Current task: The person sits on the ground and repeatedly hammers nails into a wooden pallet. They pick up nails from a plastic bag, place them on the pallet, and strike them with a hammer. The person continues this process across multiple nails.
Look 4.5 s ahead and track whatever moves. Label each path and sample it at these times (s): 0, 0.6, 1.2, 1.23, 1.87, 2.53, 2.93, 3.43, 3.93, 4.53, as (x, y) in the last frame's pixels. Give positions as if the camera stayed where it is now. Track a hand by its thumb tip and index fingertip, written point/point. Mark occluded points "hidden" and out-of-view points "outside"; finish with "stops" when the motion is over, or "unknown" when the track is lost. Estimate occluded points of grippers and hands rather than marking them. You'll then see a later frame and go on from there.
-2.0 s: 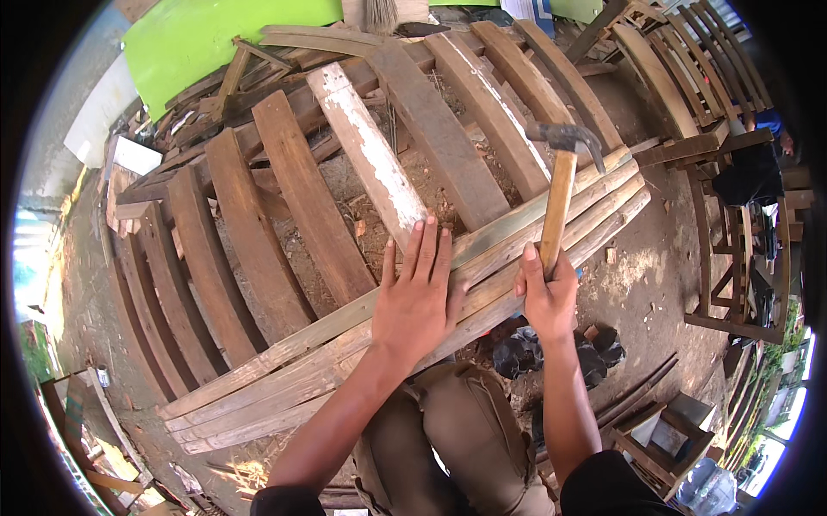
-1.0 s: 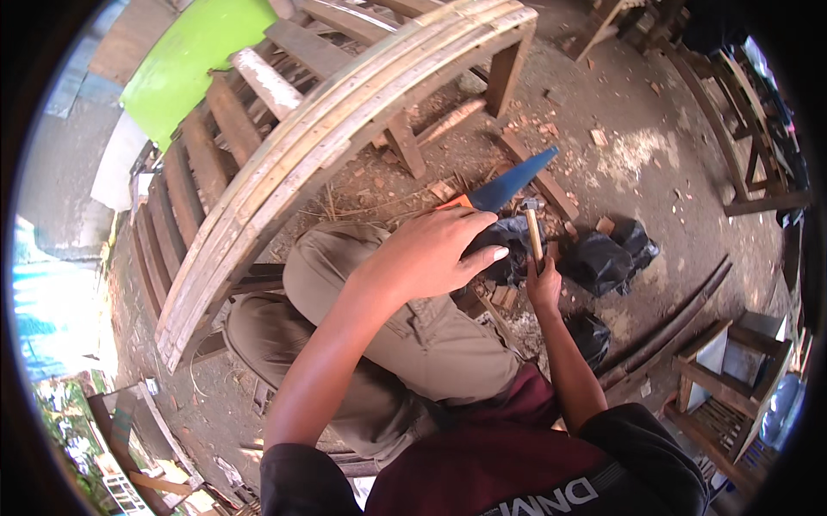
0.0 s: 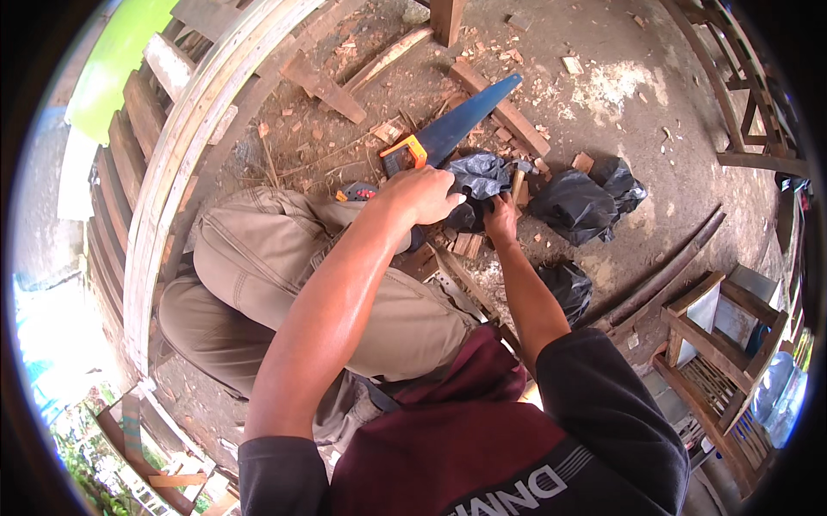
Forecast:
claw hammer with wooden handle: (517, 188) (517, 188) (517, 188) (517, 188) (518, 192) (523, 191) (544, 181) (616, 83) (389, 65) (285, 16)
small metal nail: hidden hidden (483, 197) (484, 197) hidden hidden hidden (243, 23) (262, 23) (266, 21)
left hand: (462, 198)/(444, 187) (466, 197)/(446, 189) (467, 204)/(458, 192) (468, 207)/(461, 194) (445, 176)/(446, 175) (462, 149)/(471, 143) outside (241, 20)/(239, 19) (259, 23)/(258, 23) (263, 24)/(261, 22)
right hand: (486, 209)/(490, 192) (488, 209)/(491, 202) (493, 196)/(489, 205) (492, 197)/(488, 206) (495, 195)/(496, 200) (508, 213)/(522, 216) (525, 204)/(524, 209) (575, 107)/(567, 128) (355, 115)/(362, 136) (276, 48)/(308, 35)

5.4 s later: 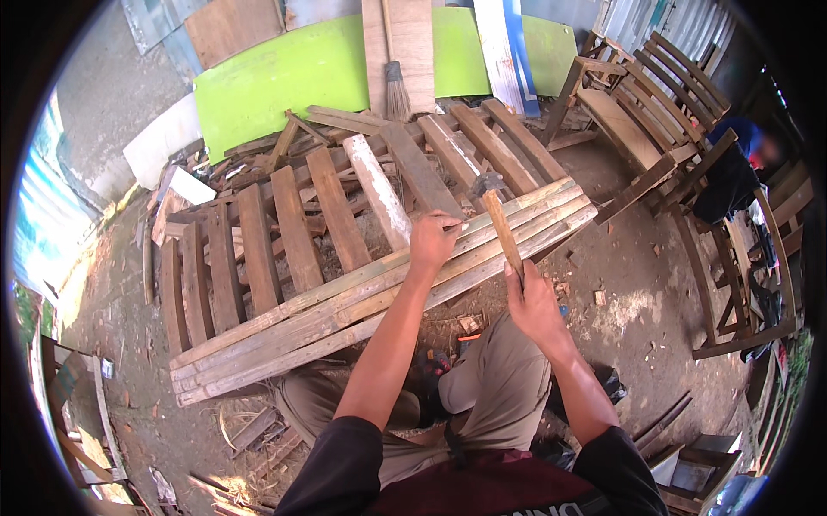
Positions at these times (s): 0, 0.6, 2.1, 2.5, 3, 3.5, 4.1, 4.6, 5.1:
claw hammer with wooden handle: (503, 232) (499, 247) (499, 245) (562, 189) (590, 181) (578, 183) (600, 213) (619, 223) (586, 227)
left hand: (459, 227)/(457, 220) (470, 268)/(442, 234) (470, 261)/(440, 227) (460, 262)/(431, 228) (460, 263)/(432, 228) (458, 261)/(432, 229) (453, 259)/(432, 230) (440, 249)/(430, 228) (440, 249)/(431, 230)
right hand: (509, 271)/(518, 277) (513, 272)/(523, 279) (510, 276)/(505, 285) (553, 251)/(524, 249) (570, 247)/(537, 249) (572, 264)/(536, 274) (570, 285)/(534, 287) (587, 278)/(553, 283) (571, 295)/(533, 304)

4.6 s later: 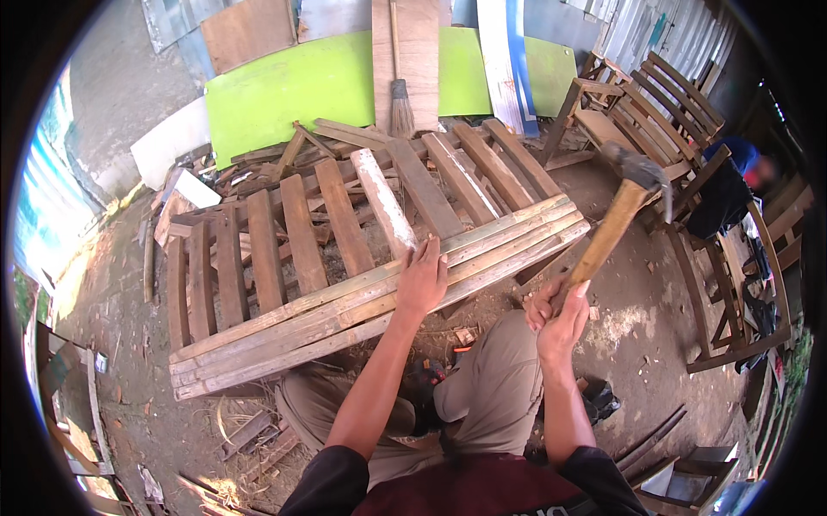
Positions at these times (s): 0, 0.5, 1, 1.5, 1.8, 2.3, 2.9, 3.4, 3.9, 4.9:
claw hammer with wooden handle: (609, 232) (577, 235) (536, 246) (487, 272) (489, 223) (473, 246) (479, 259) stops
left hand: (442, 259)/(434, 239) (442, 258)/(435, 240) (441, 259)/(436, 242) (442, 257)/(437, 240) (441, 256)/(437, 238) (444, 250)/(440, 236) (549, 394)/(539, 386) (508, 395)/(498, 385) (517, 390)/(506, 386) (439, 295)/(436, 287)
right hand: (579, 283)/(548, 289) (564, 297)/(529, 307) (537, 297)/(518, 317) (495, 304)/(491, 322) (496, 260)/(506, 258) (478, 278)/(488, 265) (531, 409)/(533, 411) (508, 407)/(507, 400) (513, 405)/(514, 401) (484, 291)/(497, 270)

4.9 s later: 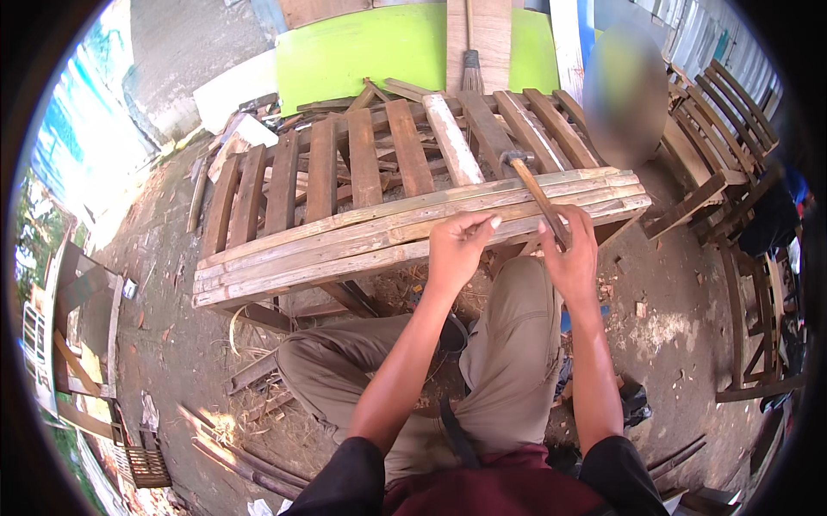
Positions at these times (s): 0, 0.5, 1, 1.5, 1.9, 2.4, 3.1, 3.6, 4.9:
claw hammer with wooden handle: (538, 196) (544, 187) (541, 245) (527, 240) (528, 242) (521, 226) (503, 208) (505, 197) (528, 179)
left hand: (496, 223)/(494, 217) (484, 182)/(480, 179) (476, 183)/(473, 179) (478, 183)/(473, 179) unknown
right hand: (544, 226)/(559, 206) (552, 212)/(561, 208) (523, 284)/(516, 285) (509, 281)/(504, 282) (510, 282)/(505, 284) (508, 264)/(506, 277) (509, 245)/(514, 246) (508, 236)/(514, 236) (527, 216)/(530, 231)

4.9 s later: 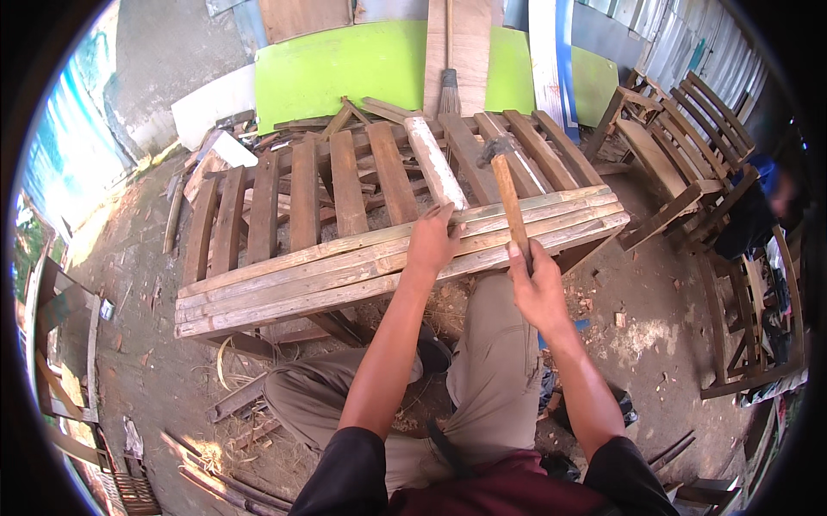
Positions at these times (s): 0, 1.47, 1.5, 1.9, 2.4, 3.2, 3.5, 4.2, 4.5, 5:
claw hammer with wooden handle: (512, 206) (511, 189) (523, 170) (519, 223) (494, 222) (533, 154) (526, 128) (554, 119) (509, 167) (528, 169)
right hand: (513, 245)/(515, 258) (532, 228)/(517, 258) (540, 218)/(520, 249) (536, 253)/(529, 284) (525, 246)/(523, 279) (549, 197)/(533, 230) (550, 158)/(540, 198) (564, 163)/(543, 198) (541, 190)/(542, 233) (547, 198)/(543, 240)

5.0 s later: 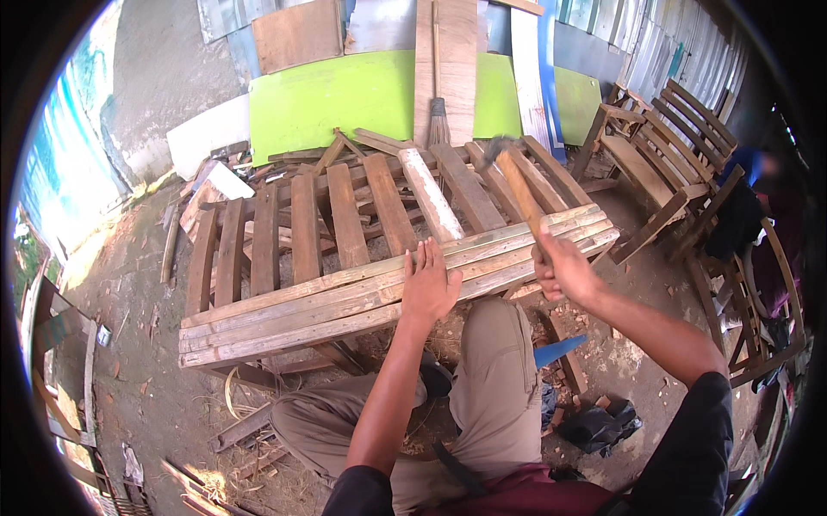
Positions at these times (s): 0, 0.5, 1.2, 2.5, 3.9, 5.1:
claw hammer with wooden handle: (522, 196) (485, 230) (584, 375) (542, 439) (542, 439) (635, 339)
small metal nail: hidden hidden hidden hidden (560, 413) (438, 234)
left hand: (456, 271)/(428, 241) (447, 271)/(422, 244) (482, 298)/(477, 279) (540, 419)/(534, 401) (560, 411)/(558, 407) (439, 233)/(435, 229)
right hand: (541, 222)/(540, 262) (513, 268)/(515, 306) (573, 397)/(571, 404) (528, 424)/(533, 420) (551, 417)/(555, 408) (616, 349)/(609, 361)

